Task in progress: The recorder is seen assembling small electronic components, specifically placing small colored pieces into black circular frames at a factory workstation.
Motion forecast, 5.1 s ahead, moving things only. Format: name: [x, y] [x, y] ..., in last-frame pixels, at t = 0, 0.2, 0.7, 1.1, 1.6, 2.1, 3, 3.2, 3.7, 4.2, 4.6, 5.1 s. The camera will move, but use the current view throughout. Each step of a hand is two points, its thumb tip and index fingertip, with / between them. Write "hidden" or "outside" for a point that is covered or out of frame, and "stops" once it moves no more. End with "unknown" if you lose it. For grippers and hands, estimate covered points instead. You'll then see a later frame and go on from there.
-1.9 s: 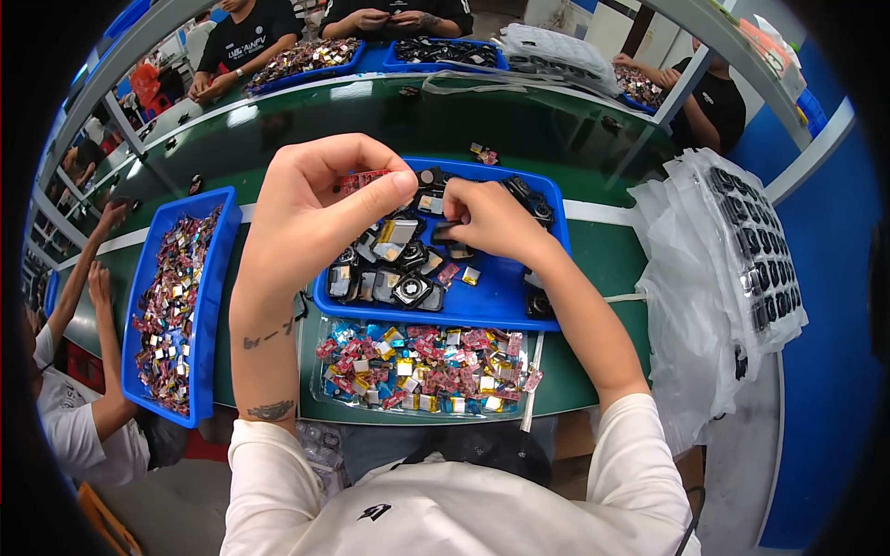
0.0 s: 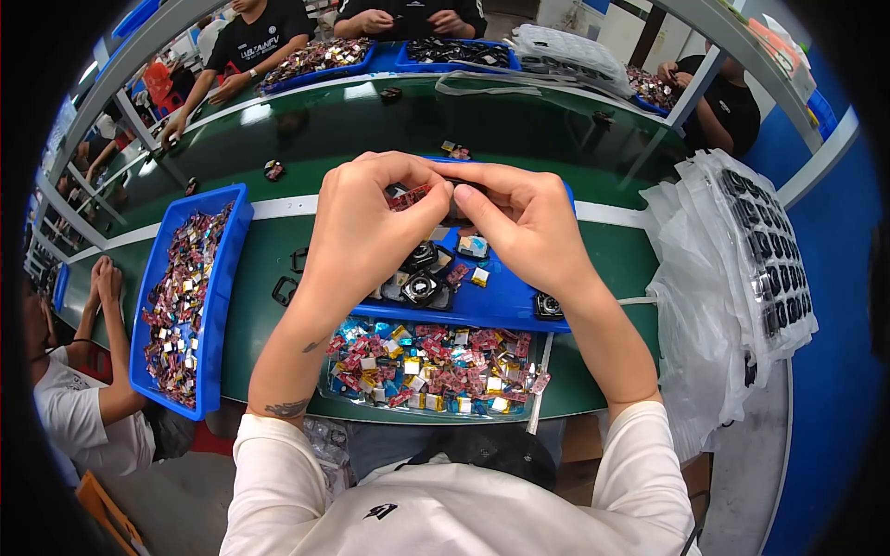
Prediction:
red circuit board with battery: [407, 197] [429, 189] [476, 171] [492, 159] [556, 116] [585, 174] [549, 166] stops
black plastic watch housing: [456, 203] [473, 181] [501, 174] [511, 164] [563, 116] [584, 171] [548, 165] stops
red circuit board with battery: [458, 274] [458, 274] [458, 274] [458, 274] [458, 274] [458, 274] [465, 279] [470, 250] [488, 257] [454, 207] [436, 216] [436, 224]
left hand: [441, 184]/[432, 183] [449, 178]/[444, 169] [459, 188]/[454, 182] [465, 178]/[448, 175] [206, 123]/[234, 120] [155, 111]/[200, 145] [399, 156]/[401, 148] [429, 193]/[431, 184] [459, 259]/[456, 244] [452, 216]/[435, 205] [471, 233]/[465, 215] [475, 233]/[472, 226]
right hand: [459, 192]/[437, 168] [481, 171]/[460, 149] [494, 161]/[483, 141] [491, 171]/[489, 145] [570, 111]/[569, 105] [587, 152]/[590, 154] [480, 282]/[479, 265] [475, 266]/[484, 251] [491, 272]/[502, 260] [499, 233]/[490, 218] [508, 209]/[500, 206] [498, 206]/[501, 206]

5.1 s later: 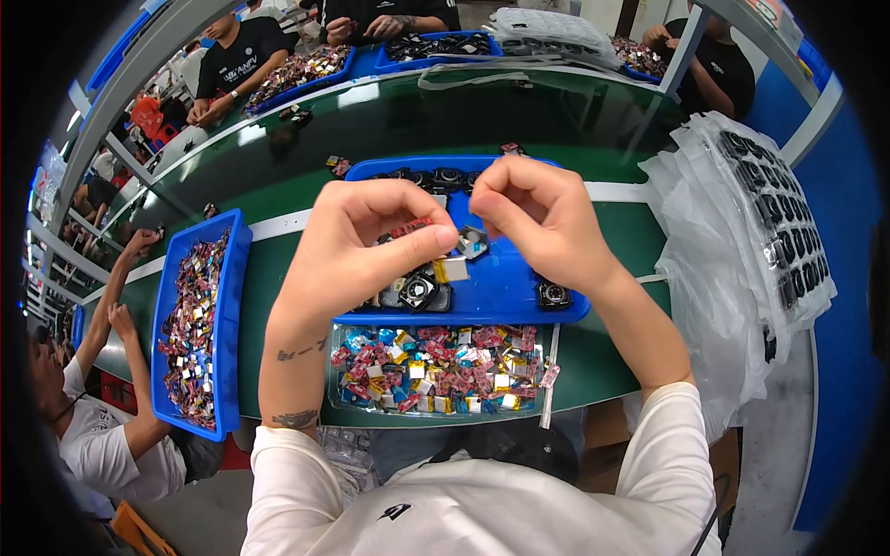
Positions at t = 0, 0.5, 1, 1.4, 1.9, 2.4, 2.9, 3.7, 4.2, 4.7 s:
red circuit board with battery: [410, 229] [379, 211] [376, 219] [397, 220] [451, 209] [455, 205] [476, 200] [632, 164] [611, 173] [511, 216]
black plastic watch housing: [473, 245] [478, 262] [471, 191] [457, 204] [465, 190] [491, 191] [496, 202] [631, 163] [610, 171] [509, 213]
left hand: [449, 234]/[447, 227] [433, 208]/[429, 208] [432, 205]/[427, 210] [436, 202]/[431, 208] [459, 206]/[452, 197] [465, 218]/[458, 217] [468, 203]/[459, 196] [425, 183]/[425, 182] [365, 156]/[371, 161] [401, 175]/[399, 175]
right hand: [474, 201]/[479, 200] [472, 252]/[468, 233] [484, 173]/[480, 156] [466, 216]/[458, 181] [484, 191]/[482, 170] [492, 186]/[497, 166] [493, 204]/[509, 181] [637, 154]/[633, 158] [573, 156]/[571, 154] [416, 344]/[409, 336]

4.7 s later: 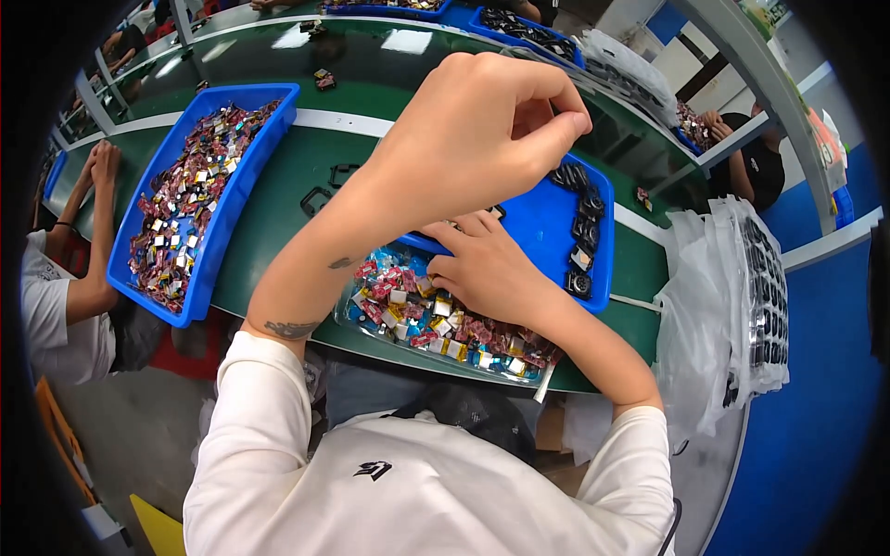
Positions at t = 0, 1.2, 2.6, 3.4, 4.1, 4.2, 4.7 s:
red circuit board with battery: hidden [597, 170] [558, 156] [496, 42] [480, 23] [471, 20] [487, 41]
left hand: [576, 124]/[562, 122] [579, 158]/[565, 156] [591, 176]/[586, 169] [532, 60]/[536, 55] [515, 33]/[519, 32] [511, 32]/[515, 31] [536, 54]/[535, 60]
right hand: [446, 282]/[443, 271] [624, 174]/[643, 145] [629, 184]/[619, 180] [521, 221]/[516, 201] [500, 245]/[487, 215] [508, 230]/[492, 202] [456, 170]/[446, 150]

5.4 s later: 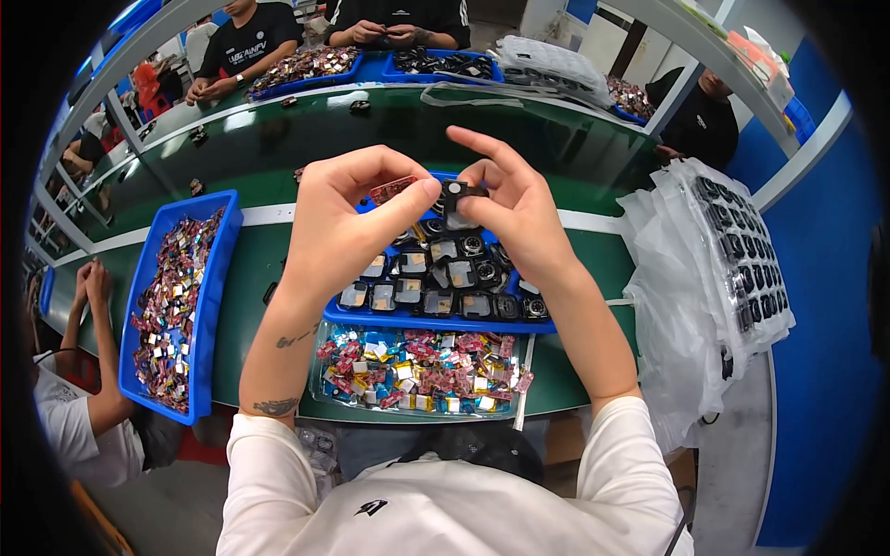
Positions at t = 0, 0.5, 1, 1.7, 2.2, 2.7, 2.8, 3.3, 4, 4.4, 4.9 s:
red circuit board with battery: [394, 189] [423, 193] [425, 198] [459, 192] [482, 189] [477, 178] [491, 162] [592, 194] [533, 220] hidden hidden
black plastic watch housing: [464, 206] [462, 197] [468, 192] [467, 187] [490, 184] [486, 179] [497, 162] [592, 193] [531, 219] hidden hidden
red circuit board with battery: hidden hidden hidden hidden hidden hidden hidden hidden [416, 351] [447, 235] [470, 196]
left hand: [435, 187]/[429, 187] [437, 192]/[436, 190] [436, 189]/[432, 187] [452, 192]/[444, 184] [459, 199]/[452, 198] [458, 186]/[433, 181] [441, 173]/[421, 170] [395, 135]/[398, 128] [432, 160]/[434, 143] [445, 241]/[417, 226] [449, 225]/[466, 208]
right hand: [463, 197]/[449, 156] [460, 193]/[454, 166] [458, 199]/[455, 158] [470, 182]/[467, 167] [483, 176]/[481, 158] [481, 180]/[485, 164] [500, 158]/[499, 146] [600, 187]/[605, 192] [430, 350]/[425, 338] [464, 231]/[458, 216] [494, 185]/[485, 172]

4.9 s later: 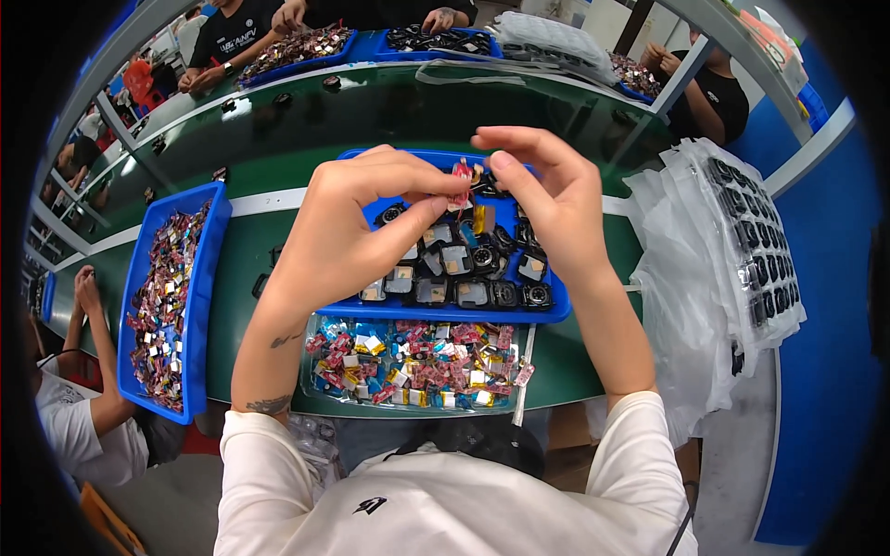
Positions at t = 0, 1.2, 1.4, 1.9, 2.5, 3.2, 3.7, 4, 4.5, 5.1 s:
red circuit board with battery: [460, 178] [423, 210] [418, 206] [420, 209] [410, 201] [397, 203] [419, 207] [421, 206] [425, 209] [483, 200]
black plastic watch housing: hidden hidden hidden hidden hidden [463, 215] [471, 205] [470, 206] [472, 208] [498, 197]
left hand: [438, 210]/[456, 191] [453, 207]/[451, 207] [449, 197]/[446, 201] [451, 193]/[448, 192] [432, 190]/[434, 190] [436, 194]/[437, 193] [443, 189]/[437, 190] [445, 190]/[437, 191] [451, 191]/[442, 189] [463, 201]/[458, 200]
right hand: [488, 164]/[478, 150] [485, 200]/[471, 205] [488, 192]/[476, 190] [486, 187]/[479, 185] [491, 193]/[480, 175] [454, 213]/[449, 198] [457, 206]/[452, 177] [458, 208]/[453, 179] [465, 197]/[458, 181] [489, 181]/[484, 162]

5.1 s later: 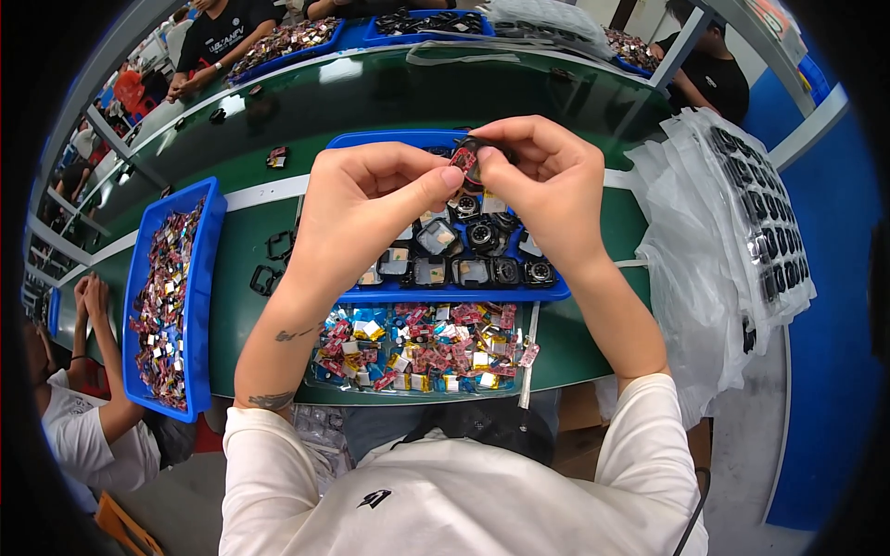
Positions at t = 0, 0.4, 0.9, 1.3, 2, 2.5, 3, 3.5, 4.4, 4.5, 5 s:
red circuit board with battery: [463, 158] [466, 147] [588, 129] [581, 134] [557, 151] [557, 151] hidden hidden hidden hidden hidden
black plastic watch housing: [481, 156] [481, 150] [590, 126] [581, 131] [555, 148] [555, 148] hidden hidden hidden hidden hidden
red circuit board with battery: hidden hidden hidden hidden [425, 347] [437, 220] [435, 173] [449, 177] [443, 158] [436, 142] [418, 118]
red circuit board with battery: hidden hidden hidden hidden hidden hidden [450, 190] [461, 202] [452, 272] stops
left hand: [454, 173]/[450, 173] [449, 157]/[421, 162] [359, 102]/[355, 130] [359, 82]/[375, 80] [392, 117]/[404, 105] [430, 242]/[418, 192] [430, 193]/[411, 185] [440, 196]/[431, 184] [447, 185]/[429, 193] [440, 166]/[432, 177] [419, 142]/[412, 119]
right hand: [481, 152]/[476, 132] [474, 161]/[471, 138] [591, 119]/[587, 123] [592, 118]/[592, 117] [431, 359]/[432, 341] [444, 227]/[446, 205] [452, 156]/[452, 145] [448, 147]/[454, 154] [459, 151]/[463, 147] [458, 150]/[468, 141] [434, 177]/[430, 165]

